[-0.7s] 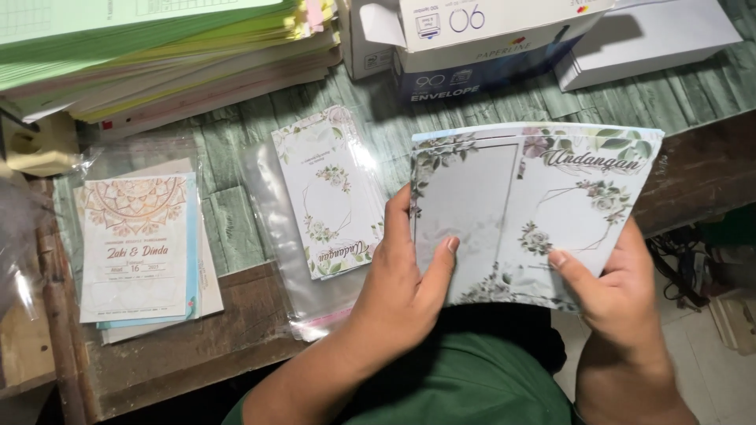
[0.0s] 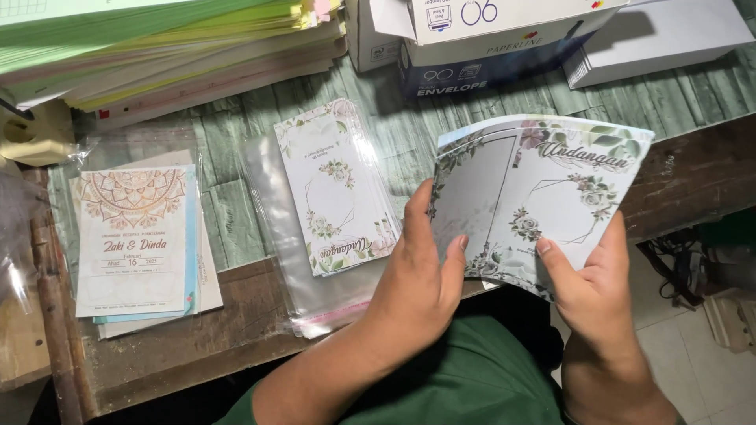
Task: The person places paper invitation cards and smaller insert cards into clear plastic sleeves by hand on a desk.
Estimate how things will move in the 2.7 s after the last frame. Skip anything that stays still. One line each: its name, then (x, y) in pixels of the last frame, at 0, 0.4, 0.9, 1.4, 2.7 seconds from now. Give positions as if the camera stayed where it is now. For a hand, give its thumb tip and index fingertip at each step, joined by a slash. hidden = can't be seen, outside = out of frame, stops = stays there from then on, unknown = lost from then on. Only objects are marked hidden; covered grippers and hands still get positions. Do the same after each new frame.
stack of unfolded floral invitation cards: (534, 203) (606, 213) (598, 194) (561, 172) (585, 199)
left hand: (459, 240)/(432, 182) (477, 253)/(471, 221) (482, 255)/(460, 200) (468, 230)/(442, 181) (465, 230)/(442, 175)
right hand: (546, 240)/(579, 189) (569, 235)/(655, 218) (564, 218)/(629, 196) (569, 210)/(602, 177) (570, 217)/(623, 193)

